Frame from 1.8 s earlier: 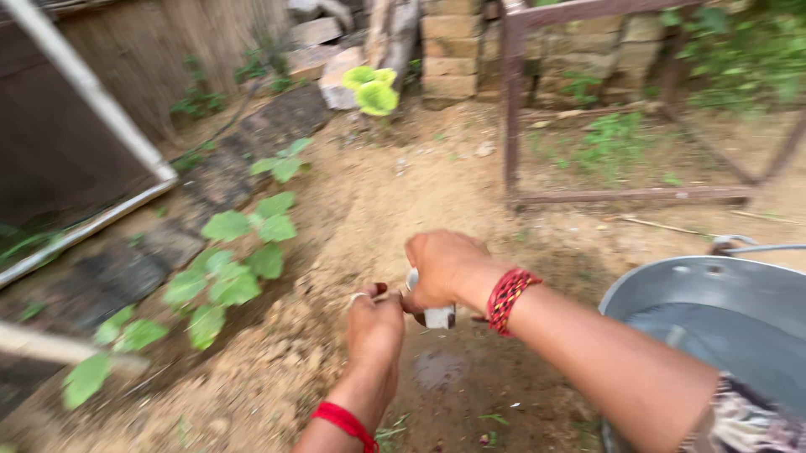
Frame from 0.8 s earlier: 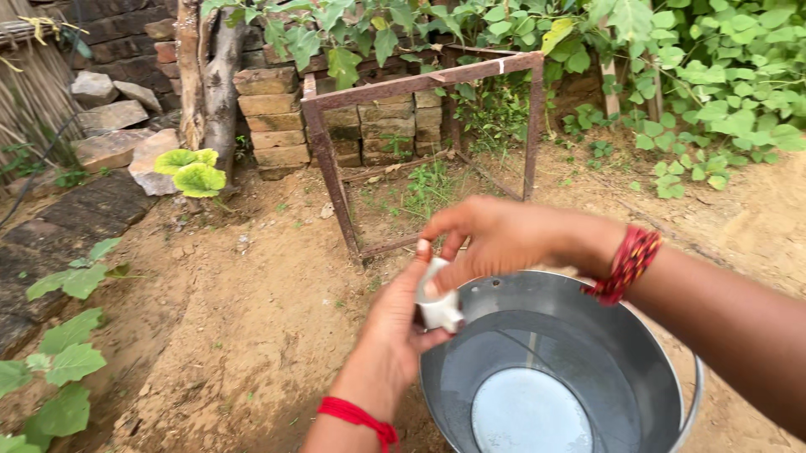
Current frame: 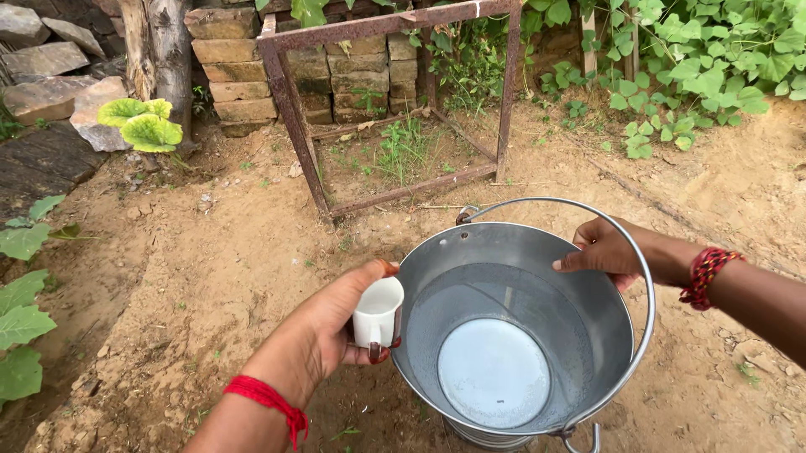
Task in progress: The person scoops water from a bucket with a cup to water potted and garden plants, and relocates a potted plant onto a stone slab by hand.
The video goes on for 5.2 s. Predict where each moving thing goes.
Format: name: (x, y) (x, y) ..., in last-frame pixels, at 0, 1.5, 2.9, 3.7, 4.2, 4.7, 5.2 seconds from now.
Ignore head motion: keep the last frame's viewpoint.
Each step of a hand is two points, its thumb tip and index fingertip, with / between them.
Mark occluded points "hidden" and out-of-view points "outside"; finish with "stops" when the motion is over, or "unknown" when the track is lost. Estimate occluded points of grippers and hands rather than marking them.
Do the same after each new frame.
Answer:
small brown and white cup: (378, 312) (188, 372) (135, 319) (274, 356) (290, 345) (177, 314) hidden
steel bucket with handle: (510, 330) (373, 309) (270, 354) stops
left hand: (380, 265)/(394, 278) (182, 315)/(194, 328) (83, 295)/(152, 279) (206, 289)/(253, 299) (229, 297)/(248, 303) (99, 375)/(115, 395) outside
right hand: (547, 264)/(586, 266) (394, 232)/(417, 228) (70, 361)/(72, 284) (283, 385)/(275, 333) (280, 371)/(274, 332) (161, 350)/(180, 283) unknown

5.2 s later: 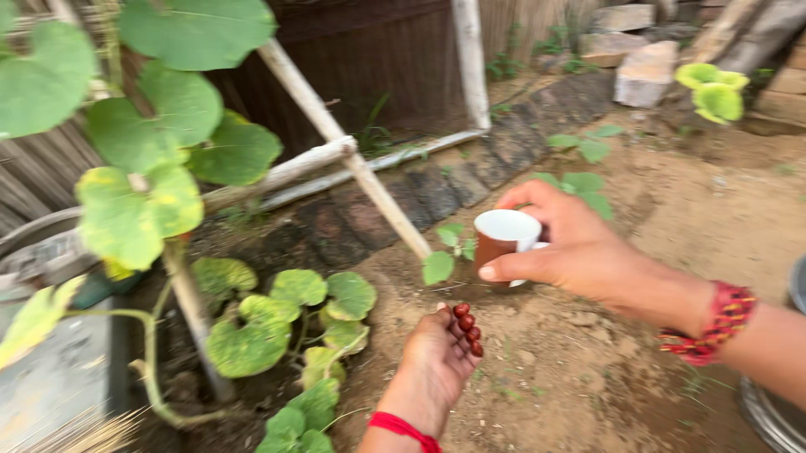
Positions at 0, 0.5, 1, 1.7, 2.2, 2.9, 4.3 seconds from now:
small brown and white cup: (506, 247) (305, 267) (247, 329) (246, 369) (250, 374) (279, 351) (286, 314)
left hand: (446, 306)/(461, 313) (326, 310)/(335, 308) (276, 360)/(274, 352) (269, 433)/(253, 437) (295, 404)/(272, 390) (317, 399)/(292, 382) (307, 374)/(304, 365)
right hand: (489, 274)/(495, 222) (308, 305)/(292, 249) (272, 347)/(217, 319) (270, 384)/(219, 364) (273, 384)/(225, 372) (299, 358)/(255, 344) (298, 330)/(268, 306)

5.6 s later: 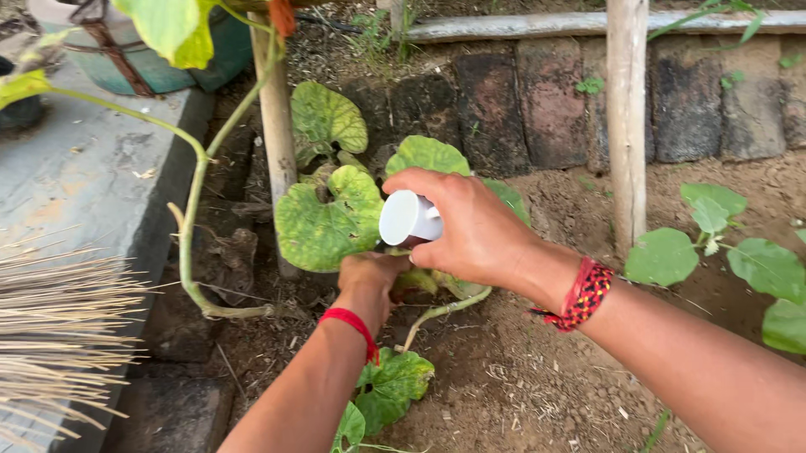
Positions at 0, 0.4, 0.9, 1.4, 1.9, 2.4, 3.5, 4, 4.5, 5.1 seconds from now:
small brown and white cup: (408, 220) (409, 228) (477, 168) (451, 117) (473, 109) (481, 112) (526, 135) (508, 153) (493, 161) (720, 87)
left hand: (412, 262)/(400, 263) (419, 247)/(415, 253) (410, 217)/(398, 226) (429, 172)/(390, 182) (440, 187)/(413, 175) (434, 195)/(432, 169) (457, 162)/(469, 156) (499, 208)/(507, 182) (487, 220)/(500, 184) (606, 125)/(607, 140)
right hand: (416, 253)/(392, 191) (425, 258)/(393, 198) (483, 204)/(472, 130) (464, 154)/(433, 70) (488, 147)/(454, 66) (483, 149)/(458, 71) (517, 169)/(507, 96) (535, 179)/(485, 115) (511, 174)/(461, 136) (685, 131)/(700, 38)

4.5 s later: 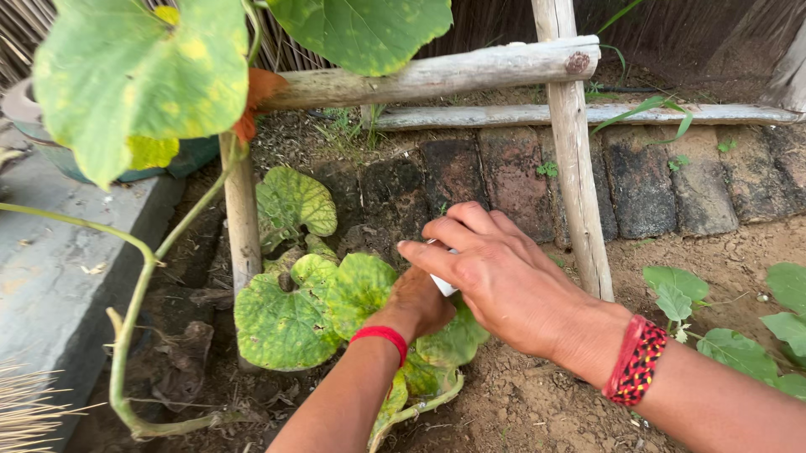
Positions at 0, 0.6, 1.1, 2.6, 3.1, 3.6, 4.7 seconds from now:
small brown and white cup: (442, 271) (635, 222) hidden hidden hidden outside (428, 226)
left hand: (452, 309)/(463, 271) (546, 236)/(551, 246) unknown
right hand: (461, 282)/(409, 246) (608, 266)/(613, 173) unknown

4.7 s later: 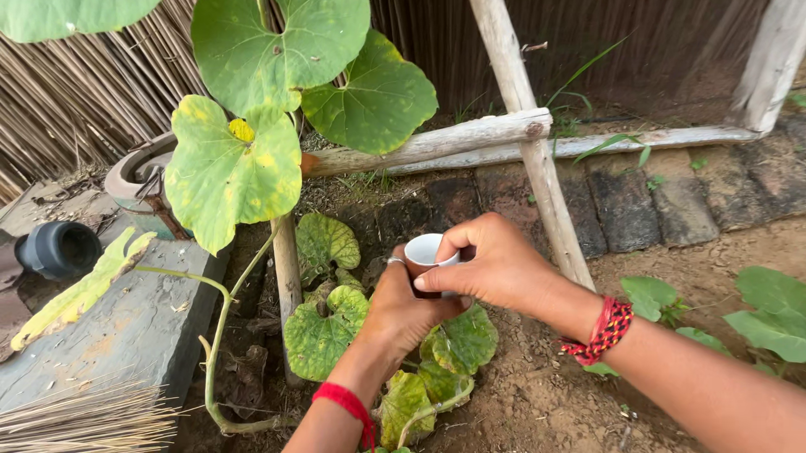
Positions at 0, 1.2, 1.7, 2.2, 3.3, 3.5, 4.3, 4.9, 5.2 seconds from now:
small brown and white cup: (431, 263) (438, 254) (433, 256) (382, 253) (335, 255) (312, 268) (302, 281) (326, 269) (318, 303)
left hand: (468, 306)/(437, 260) (455, 287)/(432, 226) (464, 282)/(423, 232) (414, 279)/(373, 235) (296, 231)/(328, 238) (282, 272)/(306, 270) (282, 289)/(286, 323) (327, 307)/(336, 304) (347, 330)/(334, 345)
right hand: (424, 283)/(445, 283) (449, 306)/(440, 298) (446, 286)/(441, 285) (403, 285)/(398, 288) (323, 261)/(321, 244) (303, 302)/(305, 254) (303, 311)/(290, 263) (330, 295)/(313, 247) (332, 329)/(299, 278)

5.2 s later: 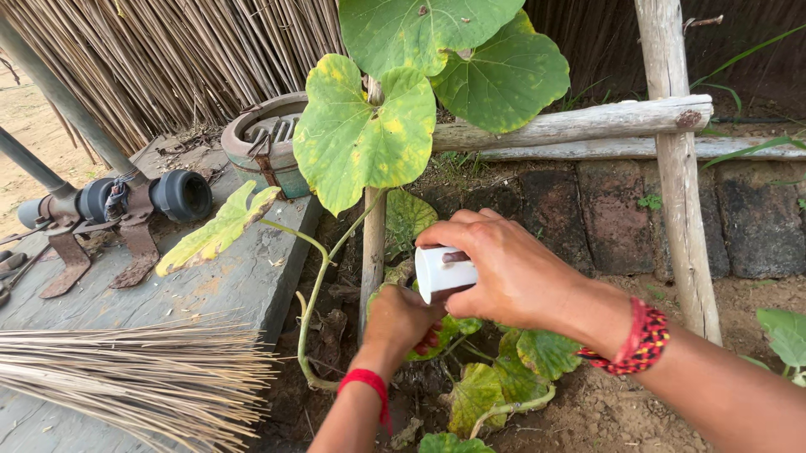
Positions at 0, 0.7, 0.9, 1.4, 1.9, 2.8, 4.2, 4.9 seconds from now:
small brown and white cup: (445, 273) (541, 274) (527, 280) (471, 225) (501, 233) outside hidden hidden
left hand: (447, 308)/(432, 321) (545, 326)/(530, 325) (519, 311)/(517, 310) (488, 259)/(486, 260) (486, 254)/(493, 259) outside unknown
right hand: (457, 302)/(427, 246) (562, 306)/(514, 250) (557, 306)/(501, 259) (490, 243)/(446, 203) (490, 268)/(485, 201) outside unknown

